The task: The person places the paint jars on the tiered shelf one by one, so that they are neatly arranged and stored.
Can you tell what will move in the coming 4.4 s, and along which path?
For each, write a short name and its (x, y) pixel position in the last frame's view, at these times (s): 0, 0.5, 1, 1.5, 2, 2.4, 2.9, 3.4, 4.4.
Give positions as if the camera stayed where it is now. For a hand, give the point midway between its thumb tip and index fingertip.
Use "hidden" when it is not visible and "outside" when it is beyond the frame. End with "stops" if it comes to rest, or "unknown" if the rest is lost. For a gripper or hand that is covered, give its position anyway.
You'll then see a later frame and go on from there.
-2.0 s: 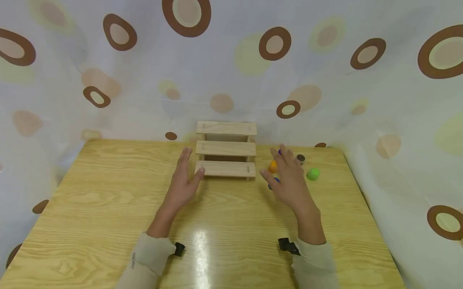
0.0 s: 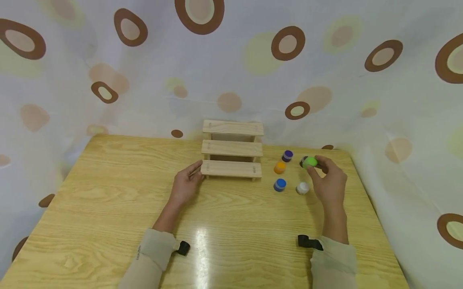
green paint jar: (310, 163) (267, 161) (227, 161) (219, 165) stops
right hand: (313, 161) (271, 160) (232, 160) (224, 163) (228, 163) (248, 160) (286, 159) stops

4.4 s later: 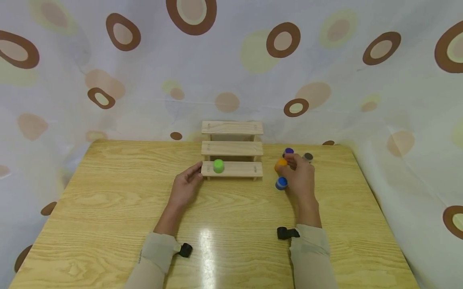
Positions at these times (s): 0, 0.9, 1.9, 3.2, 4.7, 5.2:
orange paint jar: (281, 165) (251, 163) (239, 166) stops
blue paint jar: (281, 183) (281, 183) (281, 183) (281, 183) (284, 167) (269, 158)
right hand: (285, 160) (256, 160) (244, 163) (285, 174) (283, 163) (269, 154)

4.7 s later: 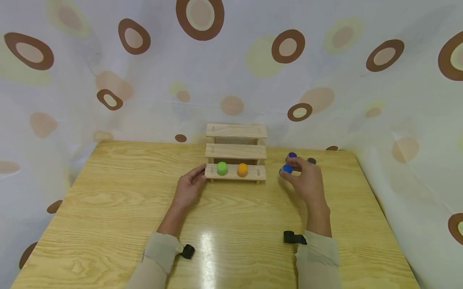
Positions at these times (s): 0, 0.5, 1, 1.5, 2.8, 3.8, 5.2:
blue paint jar: (287, 170) (272, 161) (247, 150) (229, 146) (222, 149) stops
right hand: (286, 166) (272, 157) (248, 148) (229, 145) (249, 147) (297, 152) (293, 150)

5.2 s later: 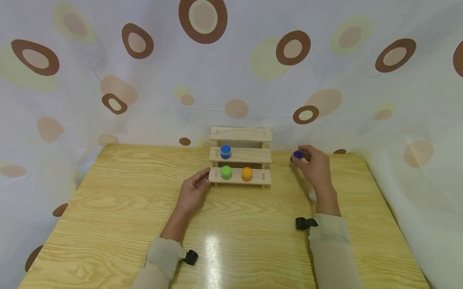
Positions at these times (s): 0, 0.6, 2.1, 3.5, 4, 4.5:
purple paint jar: (297, 157) (272, 147) (246, 153) stops
right hand: (298, 153) (275, 144) (260, 148) (323, 160) (319, 163) (319, 162)

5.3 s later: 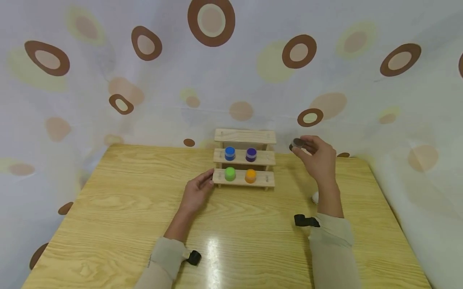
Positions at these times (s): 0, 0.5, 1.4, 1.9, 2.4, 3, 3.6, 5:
dark brown paint jar: (297, 144) (257, 132) (230, 132) stops
right hand: (300, 144) (261, 132) (235, 131) (241, 128) (265, 127) (291, 146) (311, 175) (317, 186)

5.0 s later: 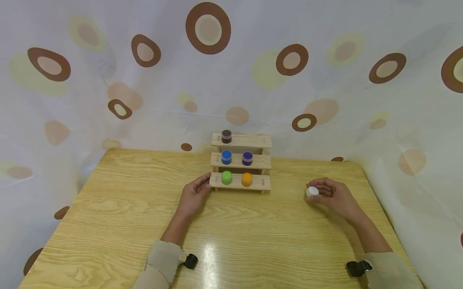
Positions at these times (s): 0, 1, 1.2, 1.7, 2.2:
white paint jar: (312, 193) (278, 155) (270, 147) (253, 138) (249, 137)
right hand: (311, 189) (279, 154) (272, 147) (254, 137) (251, 135)

